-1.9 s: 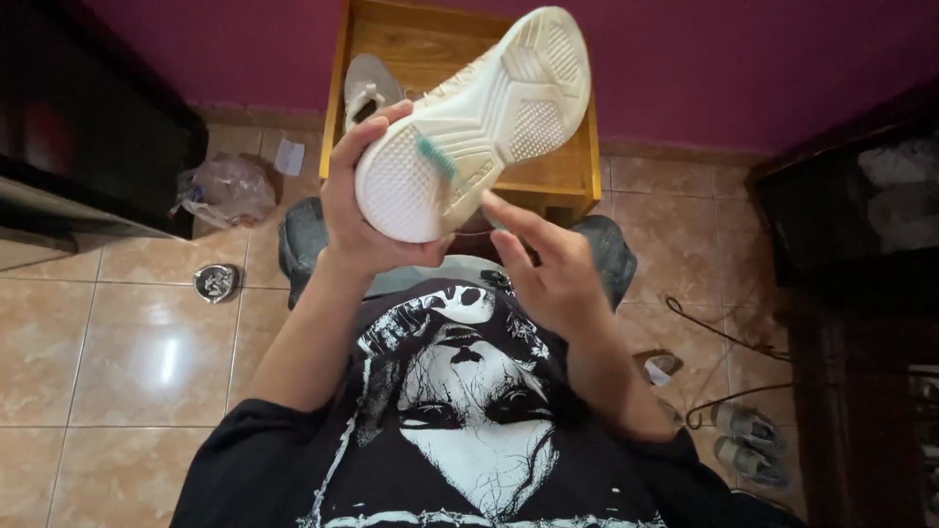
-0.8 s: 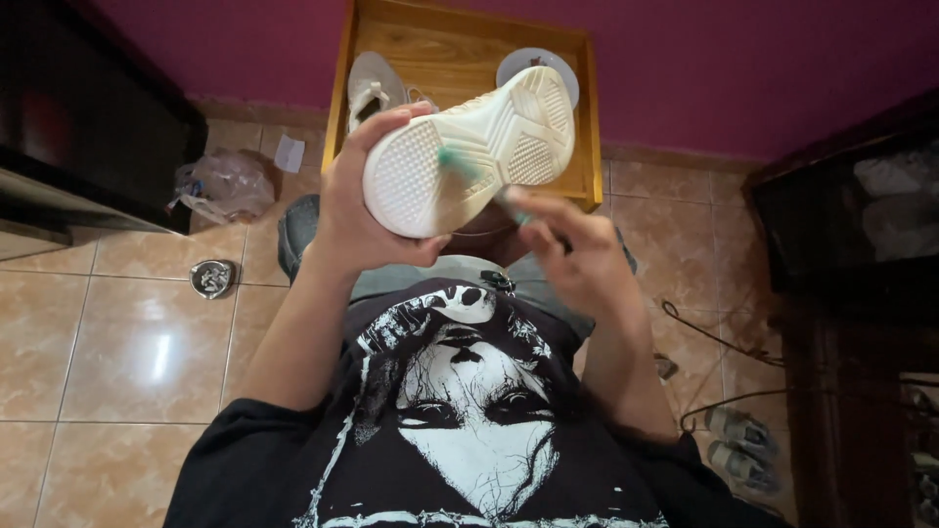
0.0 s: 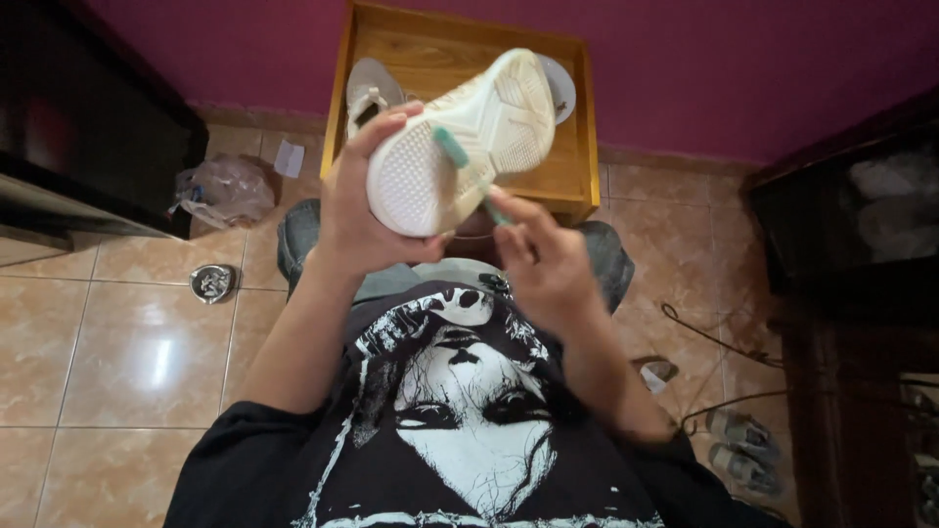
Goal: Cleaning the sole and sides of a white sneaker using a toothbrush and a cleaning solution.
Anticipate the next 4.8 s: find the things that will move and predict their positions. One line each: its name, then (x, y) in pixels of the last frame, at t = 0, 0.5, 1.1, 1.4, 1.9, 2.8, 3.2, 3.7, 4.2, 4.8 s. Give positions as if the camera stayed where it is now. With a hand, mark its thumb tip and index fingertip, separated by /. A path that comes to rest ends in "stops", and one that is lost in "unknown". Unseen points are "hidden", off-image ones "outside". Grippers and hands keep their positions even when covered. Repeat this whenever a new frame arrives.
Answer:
white knit sneaker: (462, 144) (476, 155) (431, 112) (428, 107) (436, 115) (424, 107) (441, 119) (455, 124) (471, 130) (482, 180)
green toothbrush: (477, 182) (462, 209) (471, 184) (457, 193) (500, 149) (497, 157) (547, 122) (545, 137) (690, 103) (673, 129)
left hand: (462, 232)/(404, 120) (480, 242)/(432, 136) (426, 194)/(340, 98) (428, 190)/(339, 101) (418, 220)/(336, 116) (418, 239)/(318, 110) (424, 258)/(326, 147) (451, 253)/(355, 161) (445, 268)/(340, 165) (415, 294)/(349, 141)
right hand: (498, 231)/(484, 202) (491, 239)/(474, 217) (497, 228)/(490, 195) (489, 236)/(478, 204) (522, 196)/(519, 158) (515, 212)/(513, 173) (550, 239)/(595, 174) (570, 198)/(562, 156) (667, 158)/(688, 125) (645, 158)/(609, 137)

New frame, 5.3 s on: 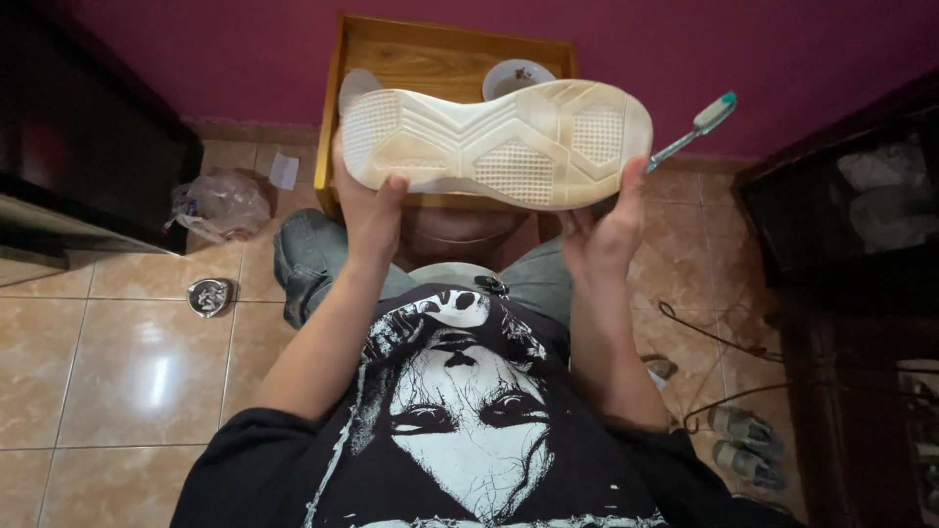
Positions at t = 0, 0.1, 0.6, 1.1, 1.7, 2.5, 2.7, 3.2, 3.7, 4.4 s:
white knit sneaker: (494, 144) (494, 140) (433, 118) (269, 145) (238, 137) (225, 146) (226, 150) (254, 133) (308, 77) (328, 26)
green toothbrush: (685, 139) (690, 129) (645, 120) (490, 41) (462, 107) (450, 89) (427, 113) (489, 7) (503, 41) (546, 22)
left hand: (407, 179)/(347, 115) (417, 185)/(340, 117) (449, 185)/(407, 141) (359, 151)/(317, 126) (324, 136)/(261, 129) (322, 153)/(264, 123) (329, 151)/(273, 121) (386, 131)/(311, 97) (405, 90)/(354, 72) (437, 50)/(389, 25)
right hand: (654, 155)/(598, 185) (656, 154)/(601, 181) (614, 138)/(556, 166) (509, 97)/(474, 84) (494, 124)/(497, 149) (472, 31)/(505, 54) (444, 73)/(481, 89) outside/(553, 4) (533, 14)/(557, 43) outside/(591, 34)

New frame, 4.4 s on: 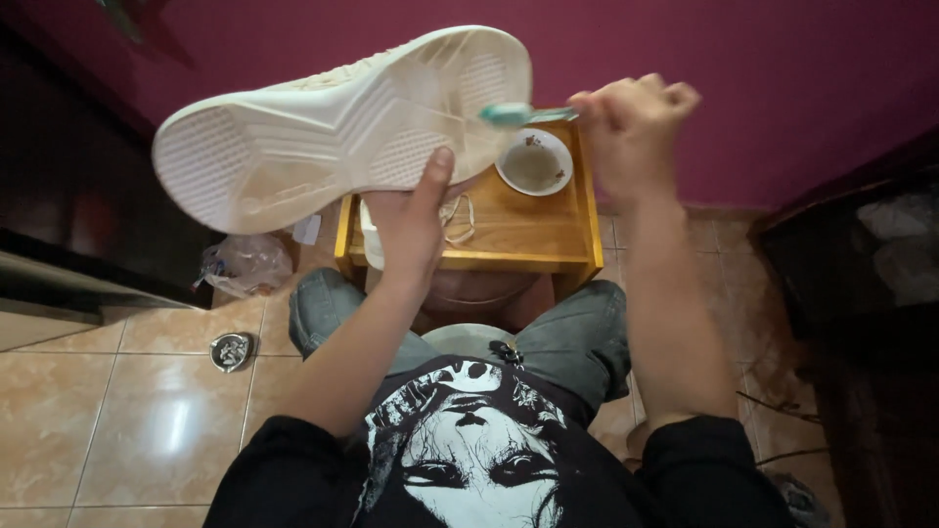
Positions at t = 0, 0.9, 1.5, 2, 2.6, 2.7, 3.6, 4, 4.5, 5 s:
white knit sneaker: (345, 132) (370, 152) (354, 218) (359, 218) (357, 213) (368, 216) (349, 224) (322, 234) (278, 227) (303, 217)
green toothbrush: (546, 114) (533, 146) (480, 239) (508, 228) (495, 235) (522, 221) (511, 225) (480, 253) (472, 245) (501, 226)
left hand: (444, 151)/(401, 125) (477, 175)/(420, 148) (451, 249)/(385, 211) (444, 251)/(406, 217) (442, 253)/(406, 215) (452, 258)/(416, 219) (439, 259)/(394, 219) (410, 258)/(370, 228) (371, 246)/(329, 216) (401, 263)/(357, 230)
right hand: (576, 95)/(590, 121) (559, 141)/(570, 179) (519, 269)/(520, 244) (526, 288)/(525, 249) (524, 291)/(510, 259) (540, 283)/(536, 243) (535, 283)/(532, 244) (501, 313)/(504, 267) (486, 308)/(484, 269) (509, 287)/(514, 249)

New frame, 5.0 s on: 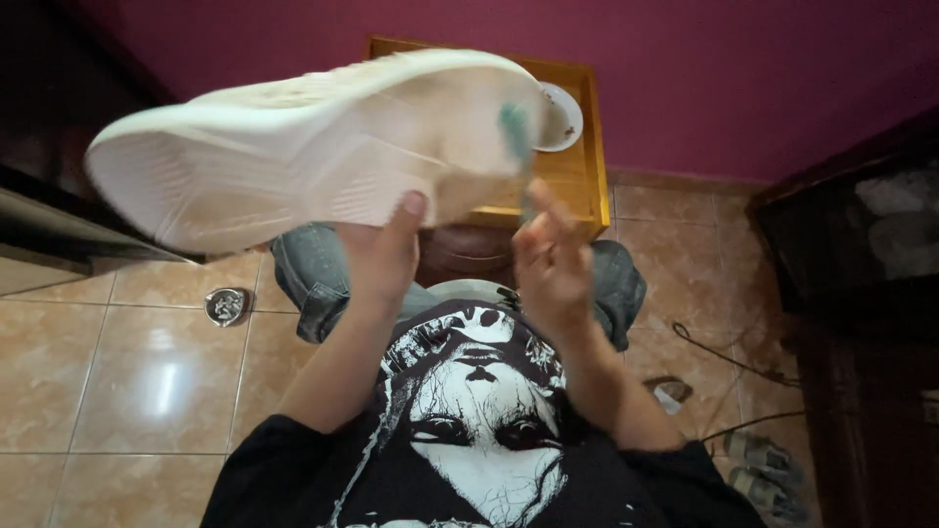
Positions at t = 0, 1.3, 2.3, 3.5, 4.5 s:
white knit sneaker: (315, 151) (376, 164) (372, 167) (385, 189) (429, 185)
green toothbrush: (524, 164) (478, 206) (509, 183) (545, 153) (497, 175)
left hand: (415, 205)/(371, 169) (502, 206)/(459, 187) (480, 200)/(460, 183) (469, 191)/(434, 167) (435, 181)/(431, 148)
right hand: (528, 230)/(536, 188) (506, 257)/(495, 225) (533, 235)/(524, 206) (552, 215)/(542, 195) (509, 216)/(501, 205)

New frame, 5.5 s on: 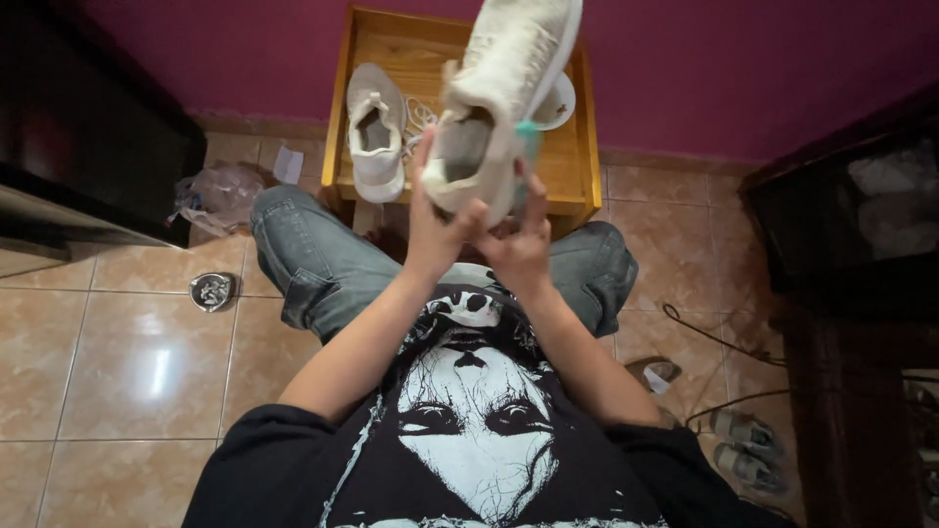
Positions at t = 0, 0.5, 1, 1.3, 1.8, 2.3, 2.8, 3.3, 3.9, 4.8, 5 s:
white knit sneaker: (496, 100) (482, 107) (466, 103) (482, 112) (486, 113) (496, 111) (503, 106) (519, 106) (518, 123) (543, 141) (545, 142)
green toothbrush: (524, 169) (584, 111) (495, 161) (616, 104) (608, 102) (596, 108) (540, 148) (602, 119) (650, 113) (687, 103) (592, 156)
left hand: (489, 204)/(424, 125) (445, 170)/(403, 106) (414, 167)/(378, 96) (417, 184)/(382, 99) (421, 187)/(383, 101) (430, 189)/(390, 107) (453, 207)/(395, 108) (474, 238)/(425, 149) (424, 203)/(468, 218) (452, 208)/(489, 231) (464, 211)/(503, 234)
right hand: (467, 211)/(523, 161) (573, 180)/(590, 142) (537, 259)/(527, 197) (604, 168)/(623, 130) (623, 164)/(615, 153) (596, 178)/(598, 151) (549, 206)/(554, 158) (608, 192)/(608, 144) (671, 178)/(649, 142) (692, 172)/(697, 130) (622, 204)/(615, 170)

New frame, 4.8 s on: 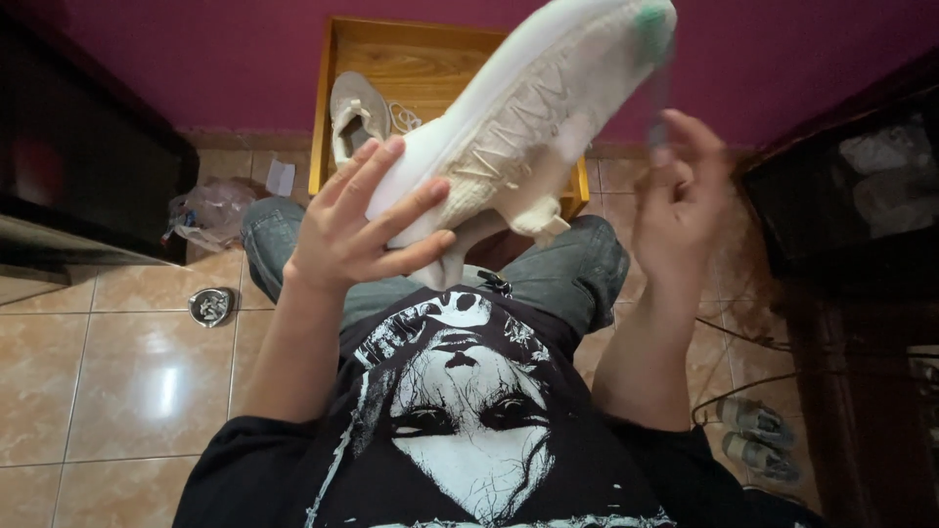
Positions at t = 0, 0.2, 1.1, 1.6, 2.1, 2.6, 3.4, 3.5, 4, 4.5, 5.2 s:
white knit sneaker: (514, 135) (516, 135) (515, 141) (513, 144) (503, 139) (482, 102) (555, 152) (555, 153) (496, 171) (419, 204) (427, 217)
green toothbrush: (657, 88) (567, 147) (581, 114) (602, 118) (526, 171) (685, 87) (705, 109) (696, 116) (571, 136) (560, 136) (496, 196)
left hand: (428, 207)/(466, 228) (440, 209)/(480, 231) (462, 234)/(493, 241) (471, 231)/(493, 235) (467, 219)/(497, 225) (430, 224)/(345, 150) (471, 220)/(434, 140) (472, 225)/(435, 146) (464, 246)/(443, 213) (363, 200)/(396, 183) (393, 221)/(424, 206)
right hand: (667, 157)/(669, 115) (600, 194)/(589, 160) (609, 186)/(598, 154) (626, 175)/(612, 145) (574, 212)/(555, 188) (640, 160)/(636, 146) (612, 166)/(655, 142) (600, 155)/(647, 141) (557, 169)/(509, 159) (561, 191)/(542, 168) (526, 197)/(517, 182)

